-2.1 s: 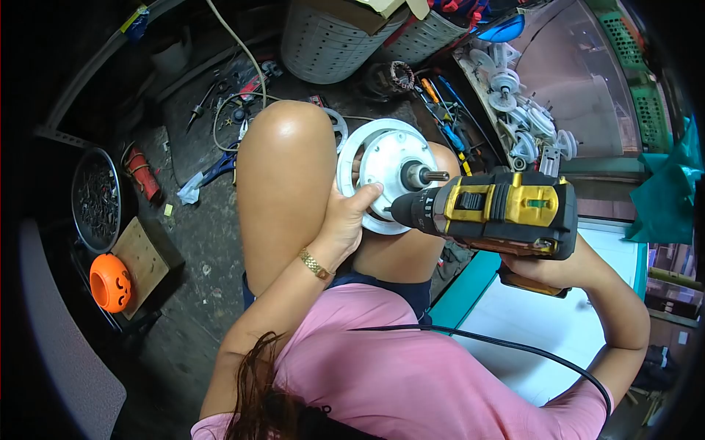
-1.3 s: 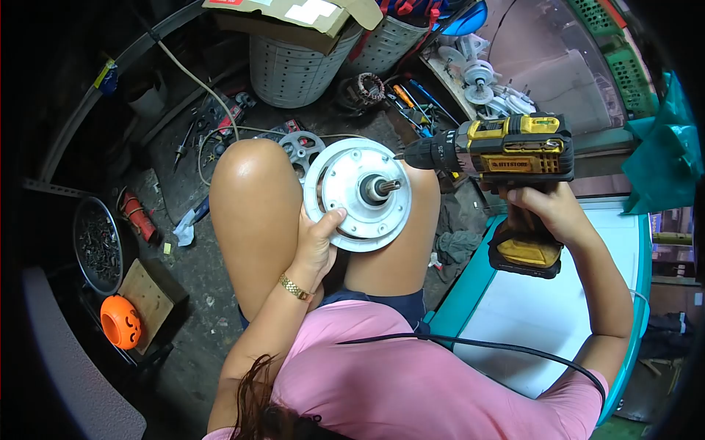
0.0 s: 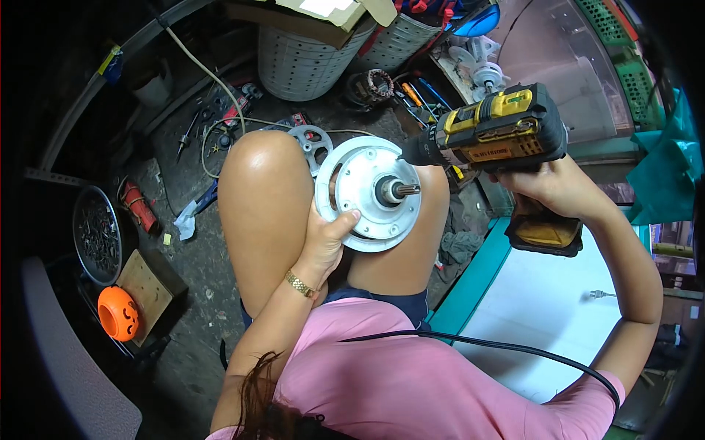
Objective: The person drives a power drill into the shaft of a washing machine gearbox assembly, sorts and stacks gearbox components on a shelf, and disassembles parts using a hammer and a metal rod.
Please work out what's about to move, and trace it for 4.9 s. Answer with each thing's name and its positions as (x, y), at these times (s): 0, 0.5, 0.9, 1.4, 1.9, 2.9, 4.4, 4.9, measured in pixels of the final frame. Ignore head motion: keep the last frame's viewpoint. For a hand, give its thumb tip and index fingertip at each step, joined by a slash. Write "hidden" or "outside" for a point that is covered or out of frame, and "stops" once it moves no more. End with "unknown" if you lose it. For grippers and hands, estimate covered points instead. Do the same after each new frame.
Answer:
yellow and black cordless drill: (498, 137) (509, 124) (511, 188) (439, 232) (423, 254) stops
large white gearbox with pulley: (368, 194) (369, 187) (378, 175) (352, 148) (375, 149) (394, 167) (389, 165) (367, 151)
left hand: (361, 210)/(350, 170) (354, 196)/(345, 166) (325, 170)/(344, 151) (304, 154)/(353, 143) (307, 142)/(355, 133) (333, 150)/(367, 151) (332, 166)/(340, 133) (376, 220)/(295, 131)
right hand: (504, 178)/(494, 160) (527, 166)/(516, 143) (512, 203)/(509, 197) (440, 244)/(457, 242) (431, 237)/(447, 238) (479, 206)/(483, 206) (506, 155)/(505, 105) (409, 197)/(393, 173)

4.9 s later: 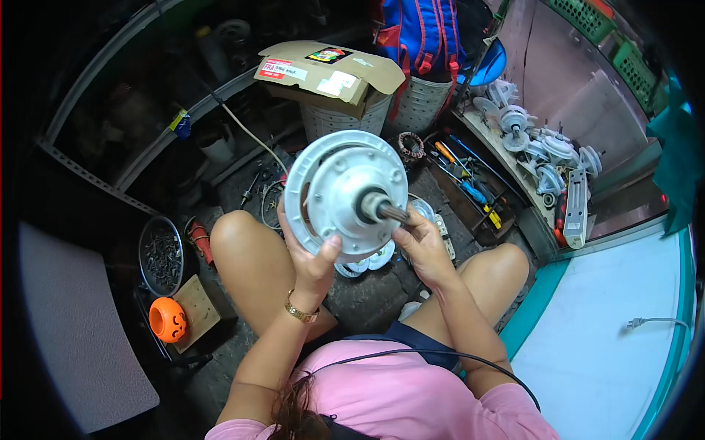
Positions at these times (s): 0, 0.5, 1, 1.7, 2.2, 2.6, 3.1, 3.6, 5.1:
large white gearbox with pulley: (347, 196) (377, 215) (396, 227) (390, 230) (383, 213) (406, 214) (529, 162) (590, 143) (581, 143)
left hand: (339, 239)/(297, 185) (359, 277)/(328, 209) (377, 269)/(332, 210) (353, 248)/(347, 236) (349, 214)/(346, 213) (387, 211)/(376, 202) (478, 162)/(472, 144) (361, 214)/(359, 212) (519, 22)/(516, 18)
right hand: (391, 231)/(382, 215) (402, 250)/(403, 218) (423, 250)/(430, 226) (425, 255)/(432, 240) (427, 228)/(435, 197) (450, 218)/(434, 212) (560, 176)/(550, 172) (597, 141)/(595, 147) (499, 70)/(493, 74)

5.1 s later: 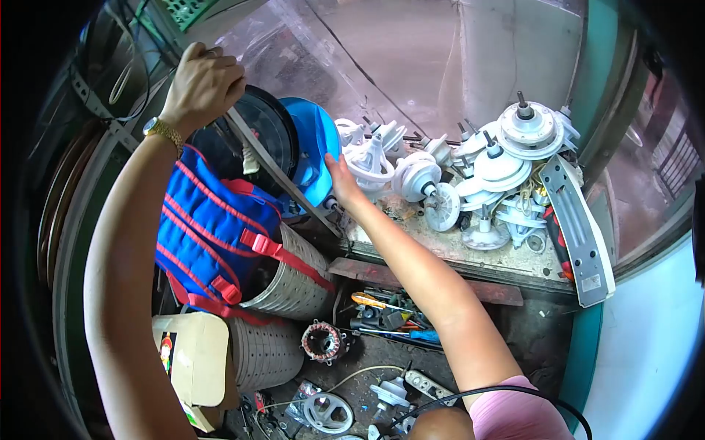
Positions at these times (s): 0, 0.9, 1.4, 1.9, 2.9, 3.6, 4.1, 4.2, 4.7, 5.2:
blue plastic lid: (312, 148) (285, 124) (318, 152) stops
black round lid: (253, 137) (251, 119) (260, 131) stops
small white gearbox with shaft: (437, 151) (437, 151) (437, 151) (437, 151) hidden (430, 144) (419, 100) (403, 130) (362, 420) (346, 408)
left hand: (238, 80)/(230, 79) (248, 69)/(243, 67) (247, 70)/(243, 71) (246, 72)/(241, 73) (246, 71)/(240, 73) (243, 72)/(240, 70) (245, 72)/(243, 67) (240, 85)/(232, 88) (242, 72)/(239, 67) (245, 71)/(241, 68)
right hand: (327, 154)/(336, 152) (299, 94)/(285, 104) (303, 179)/(302, 150) (387, 198)/(376, 197) (387, 134)/(400, 115) (436, 143)/(432, 140) (440, 106)/(445, 96) (433, 138)/(440, 128) (368, 426)/(362, 415) (343, 386)/(342, 377)

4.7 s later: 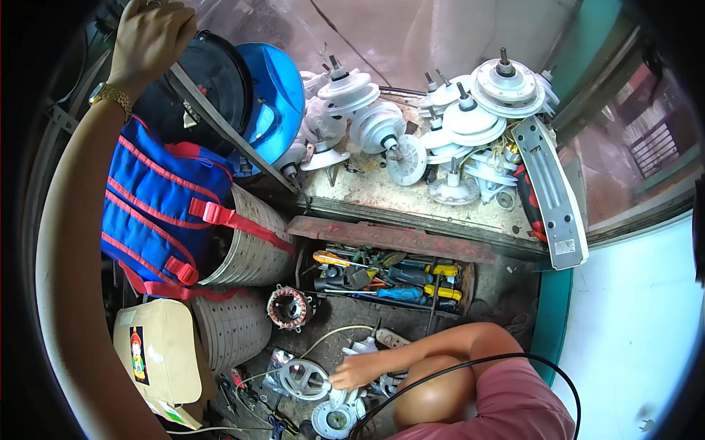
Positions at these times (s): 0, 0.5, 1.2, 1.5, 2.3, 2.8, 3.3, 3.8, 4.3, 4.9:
small white gearbox with shaft: (342, 390) (327, 389) stops
white gearbox with pulley: (349, 92) (349, 92) (349, 92) (349, 92) (395, 61) (393, 77) (392, 91) stops
white gearbox with pulley and bracket: (377, 126) (377, 126) (374, 121) (382, 122) (390, 112) (381, 114) (371, 138) (372, 135) (365, 84) (421, 76)
right hand: (348, 393)/(341, 383) (318, 359)/(316, 349) (374, 108)/(378, 86) (380, 86)/(383, 64) (400, 78)/(409, 57) (406, 114)/(406, 83) (402, 103)/(399, 81) (363, 127)/(392, 116) (374, 92)/(380, 68) (356, 128)/(351, 93)

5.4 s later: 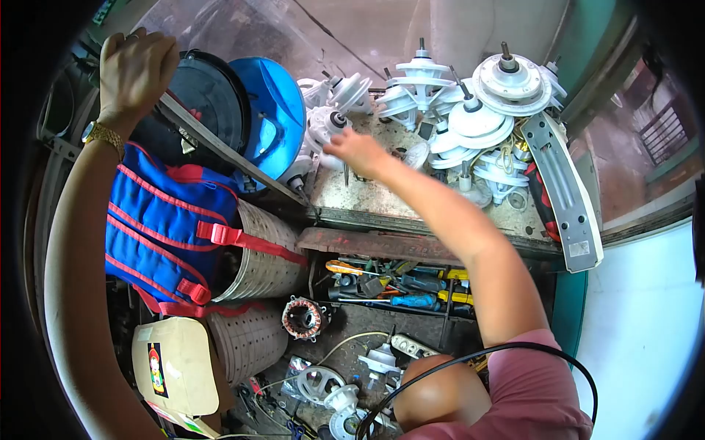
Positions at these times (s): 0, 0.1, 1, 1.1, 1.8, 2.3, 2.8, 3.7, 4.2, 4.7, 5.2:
blue plastic lid: (272, 118) (272, 118) (272, 118) (272, 118) (272, 118) (272, 118) (272, 118) (272, 118) (288, 119) (215, 96) (219, 111)
black round lid: (206, 108) (206, 108) (206, 108) (206, 108) (206, 108) (206, 108) (206, 108) (206, 108) (206, 108) (180, 80) (187, 83)
small flat white gearbox: (339, 154) (346, 136) (410, 129) stops
white gearbox with bracket: (327, 128) (327, 128) (327, 128) (324, 129) (361, 133) (365, 125) stops
white gearbox with pulley: (297, 170) (297, 170) (297, 170) (297, 170) (297, 170) (300, 164) (339, 174) (365, 66) stops
right hand: (342, 154)/(323, 146) (349, 131)/(332, 121) (329, 154)/(317, 114) (321, 153)/(316, 112) (371, 131)/(356, 115) (301, 168)/(284, 147) (357, 171)/(329, 146) (367, 52)/(387, 73) (327, 104)/(328, 96) (184, 92)/(216, 78) (267, 113)/(275, 106)

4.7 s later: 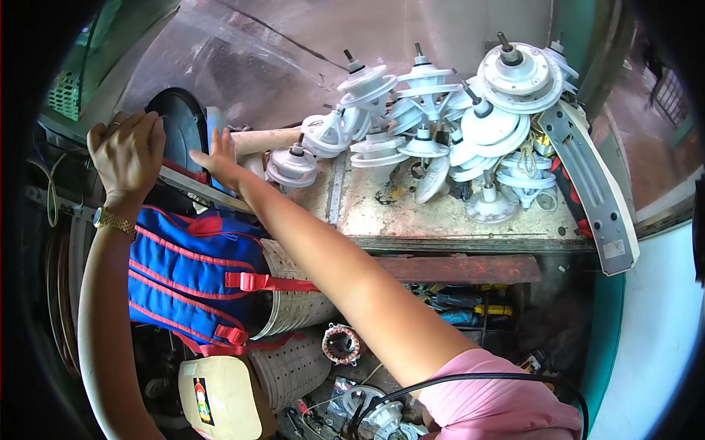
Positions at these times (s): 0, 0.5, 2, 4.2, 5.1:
blue plastic lid: (218, 148) (227, 161) (227, 161) hidden hidden
round white gearbox: (292, 167) (297, 171) (297, 195) hidden hidden
white gearbox with spoked pulley: (325, 134) (325, 134) (320, 157) hidden hidden
right hand: (186, 152)/(217, 128) (276, 152)/(284, 143) (311, 171)/(335, 156) unknown

